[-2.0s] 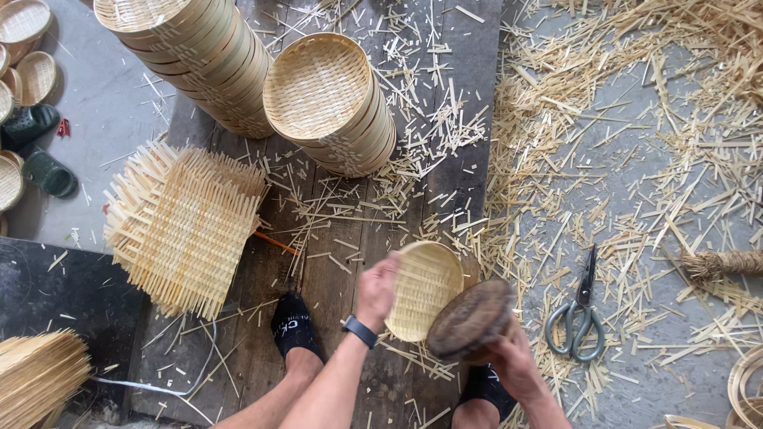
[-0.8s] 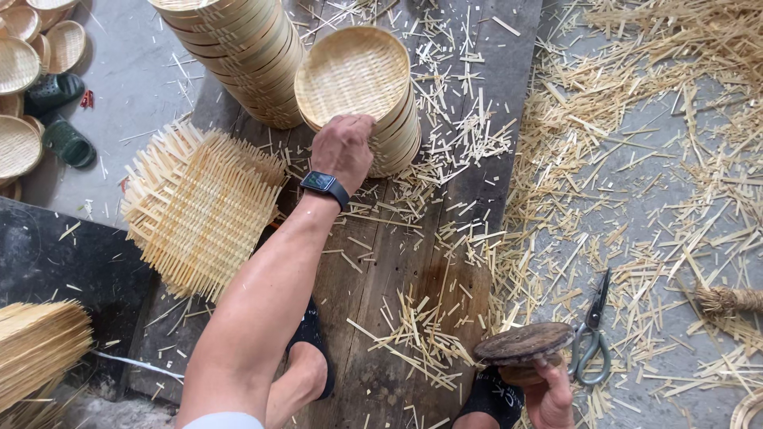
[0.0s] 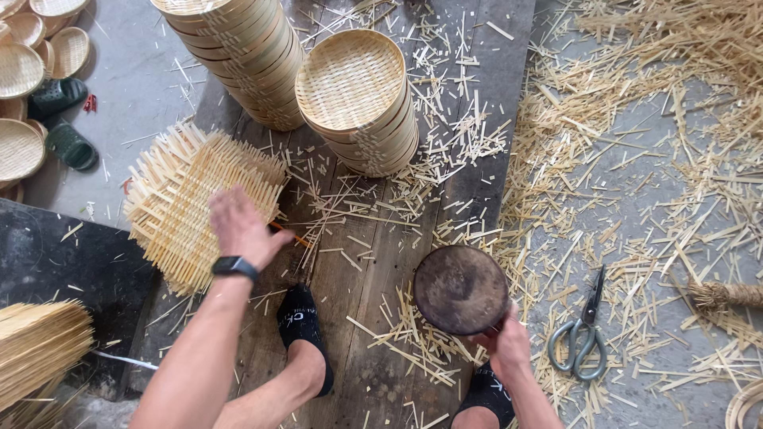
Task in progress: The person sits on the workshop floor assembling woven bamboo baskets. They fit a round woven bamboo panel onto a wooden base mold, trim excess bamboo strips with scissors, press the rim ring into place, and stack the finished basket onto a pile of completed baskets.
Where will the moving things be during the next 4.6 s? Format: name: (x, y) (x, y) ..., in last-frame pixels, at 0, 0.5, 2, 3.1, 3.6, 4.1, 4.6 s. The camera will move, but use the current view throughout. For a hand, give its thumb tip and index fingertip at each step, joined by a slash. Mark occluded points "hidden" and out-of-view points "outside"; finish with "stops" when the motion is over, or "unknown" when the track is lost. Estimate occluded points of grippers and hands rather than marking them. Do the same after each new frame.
round wooden mold: (460, 291) (445, 285) hidden hidden hidden hidden hidden
woven bamboo panel: (200, 212) (207, 240) (428, 290) (437, 292) stops
bamboo rim ring: hidden hidden hidden (615, 365) (657, 344) (569, 311) (496, 420)
pair of bamboo rings: hidden hidden hidden (613, 365) (642, 379) (622, 383) (622, 383)
left hand: (288, 237)/(234, 189) (238, 237)/(245, 235) (386, 283)/(380, 274) (318, 253)/(292, 233) (388, 269)/(381, 247) (459, 285)/(459, 262) (462, 332)/(473, 343)
right hand: (499, 314)/(487, 308) (494, 324)/(482, 320) (466, 303)/(473, 293) (567, 365)/(572, 368) (632, 382)/(632, 372) (644, 354)/(619, 359) (486, 365)/(492, 335)

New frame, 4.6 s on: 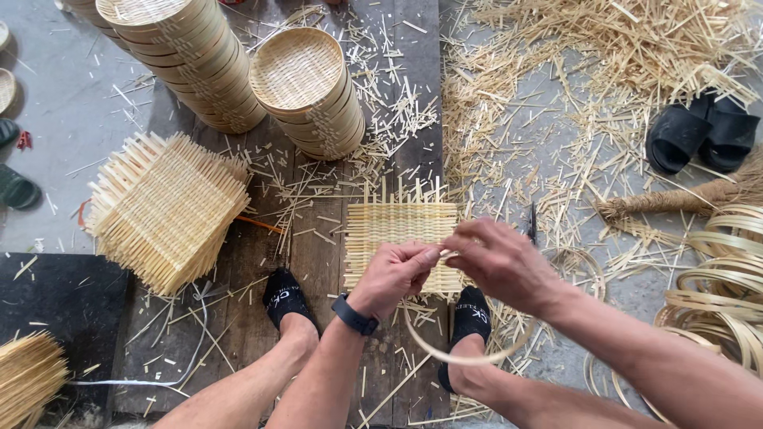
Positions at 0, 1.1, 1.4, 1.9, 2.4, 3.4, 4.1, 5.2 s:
woven bamboo panel: (402, 238) (402, 238) (402, 238) (402, 238) (402, 238) (403, 249) (405, 247) (404, 256)
bamboo rim ring: (467, 307) (452, 334) (412, 220) (409, 263) (407, 243) (402, 252) (405, 255) (405, 262)
left hand: (429, 251)/(440, 260) (389, 233)/(400, 275) (334, 209)/(357, 214) (363, 215)/(358, 236) (361, 229)/(362, 230) (364, 250)/(357, 242) (368, 246)/(361, 243) (400, 216)/(399, 220)
right hand: (451, 265)/(451, 239) (413, 279)/(406, 264) (484, 196)/(459, 205) (449, 216)/(445, 240) (447, 237)/(452, 231) (442, 249)/(445, 243) (443, 250)/(448, 246) (410, 215)/(416, 227)

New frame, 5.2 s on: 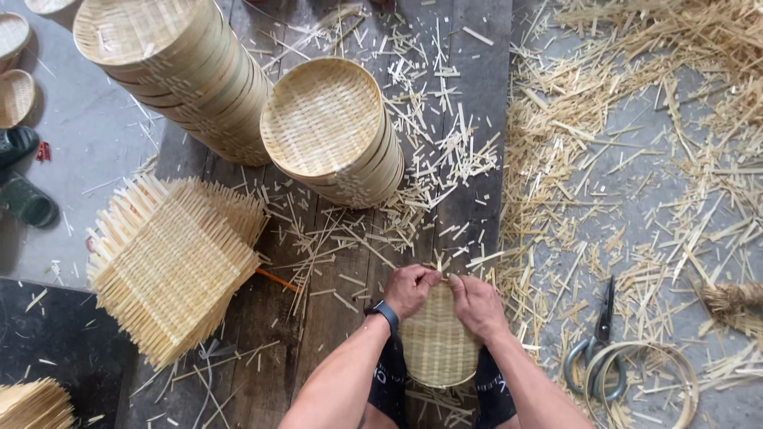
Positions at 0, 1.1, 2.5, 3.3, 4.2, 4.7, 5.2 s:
round wooden mold: hidden (444, 322) (439, 323) (449, 316) (458, 321) (464, 328) (457, 317)
woven bamboo panel: (439, 331) (481, 314) (480, 304) (498, 323) (490, 297) (475, 296) (468, 288)
bamboo rim ring: (439, 330) (444, 324) (439, 325) (449, 318) (458, 321) (464, 328) (457, 317)
pair of bamboo rings: (641, 390) (646, 386) (707, 399) stops
metal scissors: (600, 342) (600, 342) (602, 338) (586, 392) (543, 335) (530, 329) (534, 323)
left hand: (437, 273)/(436, 274) (443, 380)/(451, 371) (462, 355)/(465, 303) (476, 344)/(452, 285) (477, 357)/(481, 303) (470, 365)/(490, 314) (479, 347)/(463, 297)
right hand: (450, 275)/(455, 285) (566, 349)/(596, 331) (551, 347)/(592, 341) (554, 388)/(581, 389) (547, 329)/(559, 333) (525, 332)/(552, 323) (525, 332)/(556, 323)

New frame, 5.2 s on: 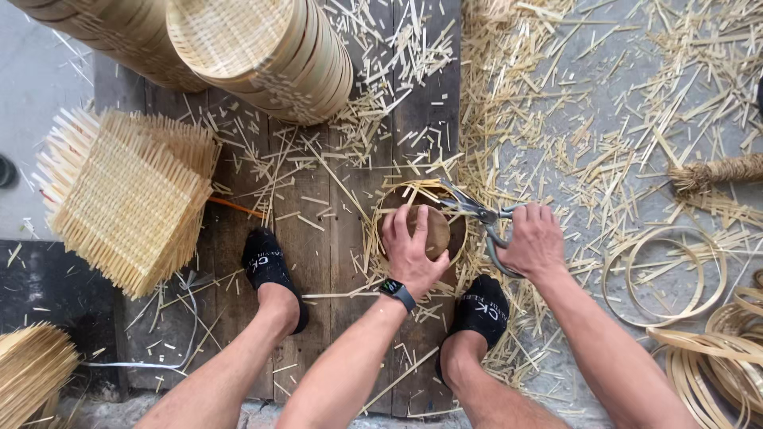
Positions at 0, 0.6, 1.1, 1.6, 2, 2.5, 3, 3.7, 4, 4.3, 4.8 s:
round wooden mold: (421, 226) (417, 221) (419, 229) (416, 228) (416, 227) (422, 234) (416, 232) (420, 238) (419, 239) (414, 235) (411, 240)
woven bamboo panel: (420, 191) (405, 181) (408, 194) (377, 216) (407, 184) (419, 189) (427, 183) hidden hidden hidden hidden
bamboo rim ring: (421, 226) (417, 221) (419, 229) (416, 228) (416, 227) (422, 234) (416, 232) (418, 238) (418, 239) (414, 235) (411, 240)
left hand: (445, 253)/(424, 206) (444, 251)/(414, 198) (442, 260)/(418, 201) (434, 260)/(418, 202) (438, 262)/(420, 199) (425, 267)/(444, 212) (434, 260)/(430, 202) (441, 271)/(451, 216) (443, 271)/(447, 214) (445, 265)/(431, 207) (421, 280)/(443, 231)
right hand: (494, 238)/(524, 225) (515, 219)/(531, 223) (508, 233)/(525, 226) (516, 226)/(527, 221) (513, 223)/(525, 222) (503, 236)/(527, 223) (515, 225)/(526, 230) (510, 230)/(521, 223) (503, 239)/(525, 221) (516, 224)/(526, 224) (508, 232)/(531, 223)

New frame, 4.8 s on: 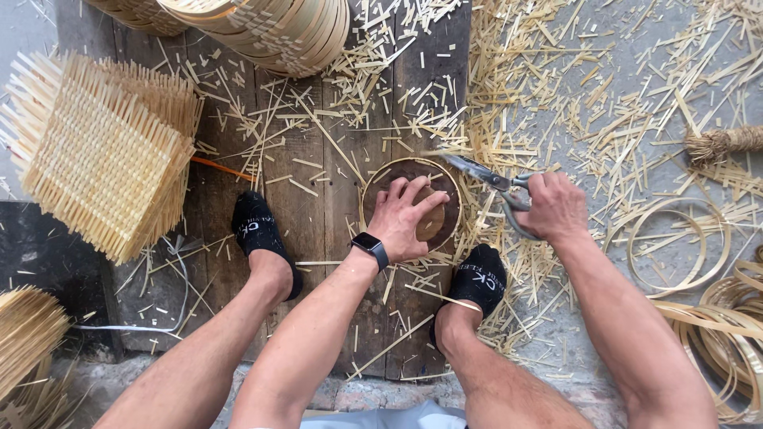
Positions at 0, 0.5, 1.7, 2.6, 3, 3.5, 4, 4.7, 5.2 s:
round wooden mold: (410, 206) (412, 208) (426, 222) (426, 204) (421, 201) (439, 206) (544, 205) stops
woven bamboo panel: hidden hidden hidden hidden hidden (437, 184) (389, 191) outside outside
bamboo rim ring: (410, 206) (412, 207) (425, 221) (425, 206) (420, 203) (437, 191) (383, 192) outside outside
metal scissors: (498, 184) (535, 163) (543, 186) stops
left hand: (419, 248)/(444, 198) (435, 240)/(441, 185) (429, 172)/(421, 169) (386, 218)/(390, 217) (394, 226)/(395, 221) (416, 196)/(419, 180) (389, 173)/(373, 159) (236, 0)/outside (251, 12)/outside
right hand: (510, 200)/(536, 191) (521, 185)/(552, 192) (460, 206)/(464, 207) (465, 230)/(459, 227) (459, 225)/(455, 222) (433, 233)/(456, 199) (524, 219)/(574, 182) (527, 218)/(577, 180) (530, 217)/(581, 180)

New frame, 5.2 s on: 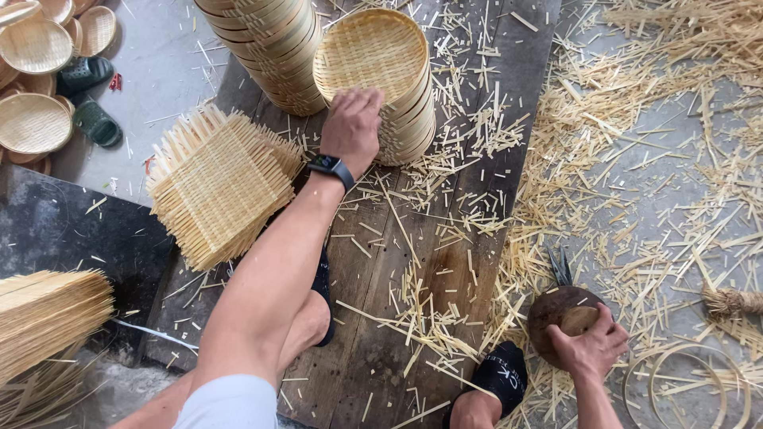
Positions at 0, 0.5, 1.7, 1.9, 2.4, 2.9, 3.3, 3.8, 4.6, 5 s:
round wooden mold: (569, 323) (473, 280) hidden hidden hidden hidden hidden hidden hidden hidden
woven bamboo panel: (219, 186) (222, 179) (450, 279) (447, 276) stops
left hand: (372, 116)/(378, 91) (261, 224)/(244, 192) (444, 334)/(459, 325) (442, 327)/(448, 311) (406, 265)/(402, 261) (433, 281)/(426, 241) (434, 319)/(458, 289) (431, 317)/(428, 318) (454, 347)/(450, 346) (463, 354)/(461, 353)
right hand: (552, 330)/(604, 306) (496, 295)/(492, 287) (515, 279)/(498, 280) (493, 285)/(490, 282) (485, 294)/(490, 285) (485, 292)/(491, 285) (484, 291)/(490, 286) (485, 288)/(493, 286) (614, 381)/(656, 394) (637, 397)/(677, 404)

